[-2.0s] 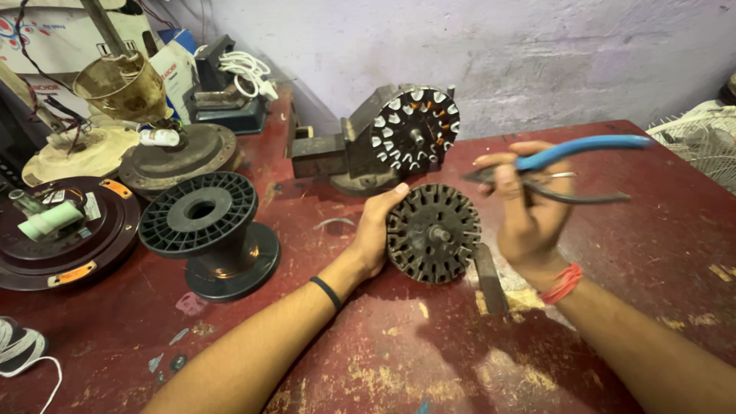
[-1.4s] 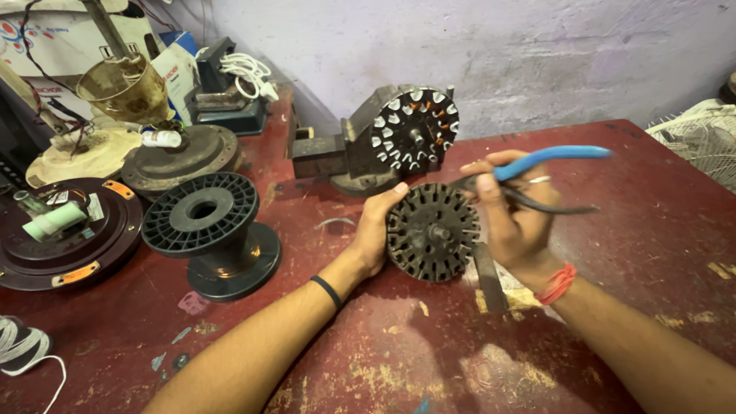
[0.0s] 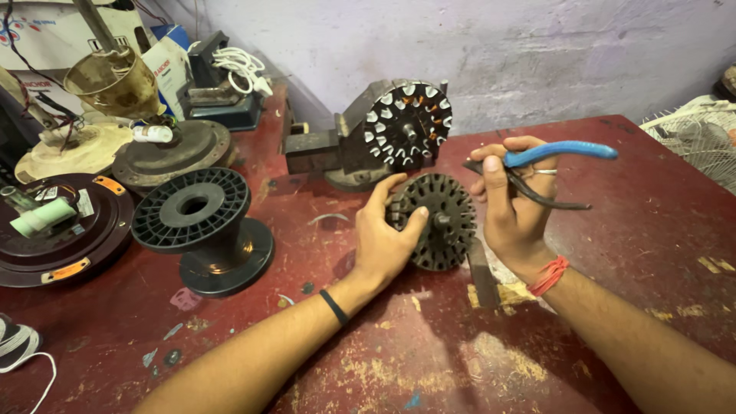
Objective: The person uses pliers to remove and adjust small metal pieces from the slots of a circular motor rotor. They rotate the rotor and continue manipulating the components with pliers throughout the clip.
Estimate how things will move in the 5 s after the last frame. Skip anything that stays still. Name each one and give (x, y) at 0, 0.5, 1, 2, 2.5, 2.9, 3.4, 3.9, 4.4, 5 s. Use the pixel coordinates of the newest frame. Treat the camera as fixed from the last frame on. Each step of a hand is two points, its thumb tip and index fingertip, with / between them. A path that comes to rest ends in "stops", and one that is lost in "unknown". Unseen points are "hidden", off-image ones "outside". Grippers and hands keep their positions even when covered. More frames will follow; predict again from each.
pliers with one blue handle: (520, 164) (516, 160) (498, 177) (487, 182) (496, 177) (497, 176) (497, 179) (487, 180) (485, 178) (491, 183)
left hand: (424, 206)/(406, 175) (386, 212)/(398, 189) (396, 208)/(411, 189) stops
right hand: (493, 161)/(509, 145) (485, 167)/(509, 136) (461, 187)/(470, 163) (453, 191)/(465, 171) (464, 186)/(482, 163) (462, 184)/(475, 165) (461, 187)/(477, 166) (454, 189)/(467, 167) (447, 187)/(456, 167) (453, 193)/(464, 167)

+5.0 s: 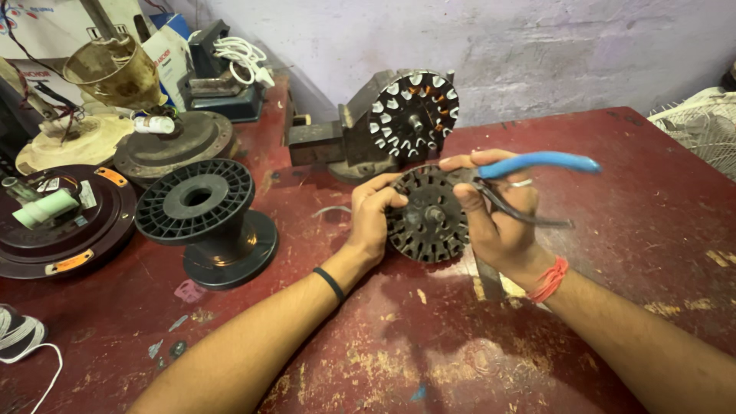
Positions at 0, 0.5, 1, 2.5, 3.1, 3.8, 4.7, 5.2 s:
bare slotted metal motor rotor: (429, 215) (428, 215) (427, 213) (426, 213) (427, 214) (431, 213) (421, 215) (425, 235)
pliers with one blue handle: (497, 175) (487, 172) (486, 171) (471, 178) (481, 181) (517, 154) (514, 206) (514, 206)
flat rusty metal file: (489, 277) (489, 277) (489, 277) (489, 277) (489, 277) (489, 277) (493, 268) (469, 165)
left hand: (398, 198)/(412, 181) (397, 199)/(411, 181) (397, 197)/(411, 180) (400, 197)/(412, 180) (400, 197)/(412, 180) (424, 175)/(417, 165) (419, 186)/(418, 185) (437, 212)/(437, 197)
right hand: (458, 185)/(469, 159) (450, 184)/(466, 160) (449, 181)/(463, 158) (439, 187)/(445, 164) (436, 188)/(439, 166) (492, 168)/(510, 175) (475, 271)/(498, 262) (476, 169)/(475, 172)

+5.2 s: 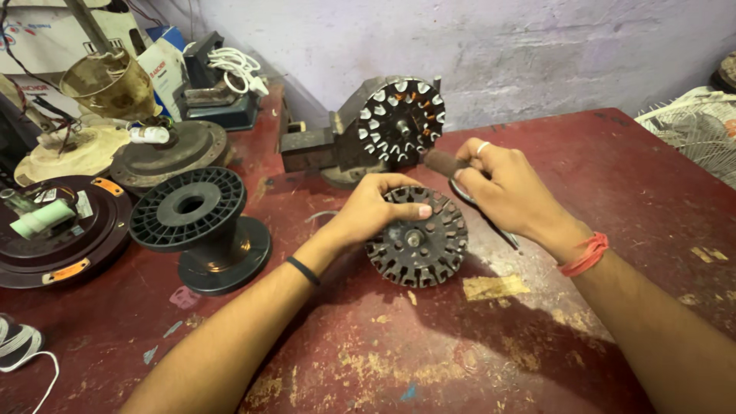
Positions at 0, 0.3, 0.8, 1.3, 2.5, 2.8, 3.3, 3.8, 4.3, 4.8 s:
flat rusty metal file: (449, 164) (441, 195) (455, 189) (420, 203) (439, 211) (441, 213) (428, 202) (437, 194) (441, 186) (429, 193)
left hand: (426, 213)/(427, 198) (429, 216)/(423, 201) (431, 220)/(423, 201) (431, 226)/(424, 203) (424, 226)/(423, 202) (410, 209)/(422, 199) (403, 179)/(411, 195) stops
right hand: (463, 170)/(462, 173) (427, 193)/(449, 185) (428, 194)/(456, 188) (416, 190)/(445, 188) (420, 204)/(448, 202) (422, 209)/(449, 205) (416, 204)/(446, 208) (416, 189)/(443, 197) (417, 181)/(449, 181) (437, 193)/(430, 185)

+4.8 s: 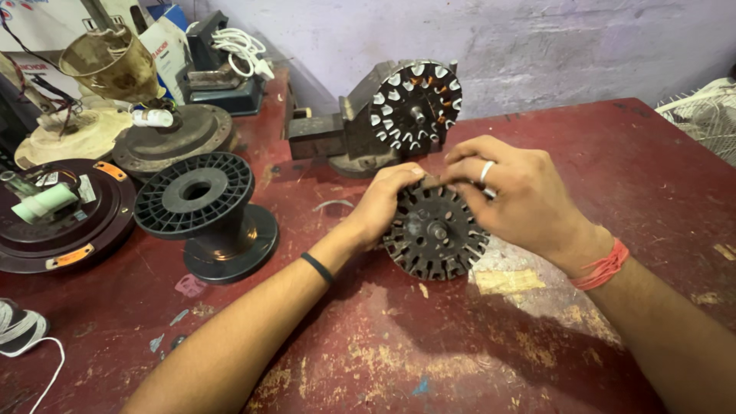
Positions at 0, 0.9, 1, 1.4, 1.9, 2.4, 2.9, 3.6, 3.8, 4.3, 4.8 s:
flat rusty metal file: (458, 184) (458, 203) (458, 185) (462, 186) (469, 188) (472, 186) (471, 183) (440, 200) (457, 187) (472, 171) (471, 170)
right hand: (454, 185)/(448, 177) (422, 197)/(444, 190) (419, 192)/(444, 175) (422, 192)/(458, 140) (425, 195)/(461, 136) (425, 190)/(462, 130) (423, 195)/(468, 132) (414, 210)/(455, 138) (418, 195)/(460, 137) (424, 182)/(473, 128) (423, 186)/(467, 131)

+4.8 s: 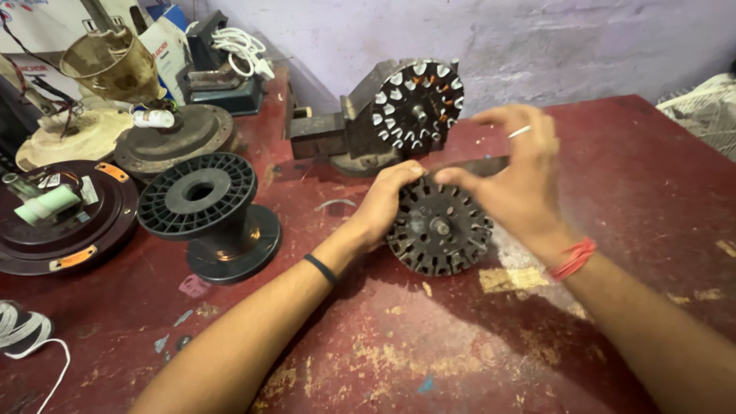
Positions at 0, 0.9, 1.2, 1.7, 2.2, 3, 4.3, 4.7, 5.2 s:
bare slotted metal motor rotor: (439, 225) (439, 224) (427, 225) (426, 226) (428, 224) (435, 216) (434, 212) (429, 210) (427, 210)
pliers with one blue handle: (490, 168) (490, 168) (490, 168) (490, 168) (490, 168) (514, 180) (609, 143) (523, 134) (506, 128)
flat rusty metal file: (476, 168) (484, 172) (527, 144) (507, 157) (501, 189) (501, 259) stops
left hand: (417, 170)/(426, 188) (413, 174)/(426, 185) (409, 155)/(411, 182) (440, 183)/(443, 189) (443, 188)/(447, 186) (450, 186)/(444, 176) (444, 172)/(427, 162) (431, 169)/(413, 164) (424, 169)/(406, 166)
right hand: (427, 184)/(470, 129) (444, 180)/(475, 148) (492, 137)/(514, 130) (479, 147)/(486, 153) (497, 181)/(520, 191) (470, 181)/(483, 152) (603, 114)/(631, 71) (539, 106)/(575, 65) (515, 115)/(549, 80)

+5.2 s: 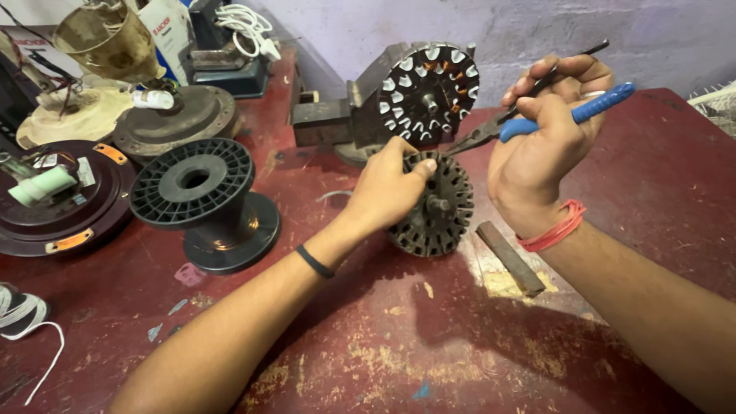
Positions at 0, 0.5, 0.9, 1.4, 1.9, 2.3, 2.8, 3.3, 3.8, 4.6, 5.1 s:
bare slotted metal motor rotor: (432, 205) (430, 205) (430, 205) (430, 205) (430, 206) (428, 213) (429, 230) stops
pliers with one blue handle: (521, 120) (485, 123) (477, 130) (469, 151) (516, 121) (527, 145) hidden hidden hidden hidden hidden
left hand: (431, 162)/(412, 158) (428, 162)/(409, 158) (427, 161)/(410, 159) (428, 162)/(411, 160) (429, 163)/(413, 161) (439, 168)/(443, 169) (451, 192)/(456, 191) (450, 191)/(455, 189) (451, 190)/(456, 188) (456, 192)/(455, 198) (454, 192)/(454, 191)
right hand: (531, 105)/(571, 67) (504, 103)/(543, 78) (516, 76)/(549, 78) (500, 104)/(516, 113) (553, 82)/(574, 52) (552, 91)/(554, 79) (527, 132)/(504, 130) (508, 149)/(493, 145) (505, 158)/(491, 150) (492, 168)/(482, 162) (498, 168)/(486, 162)

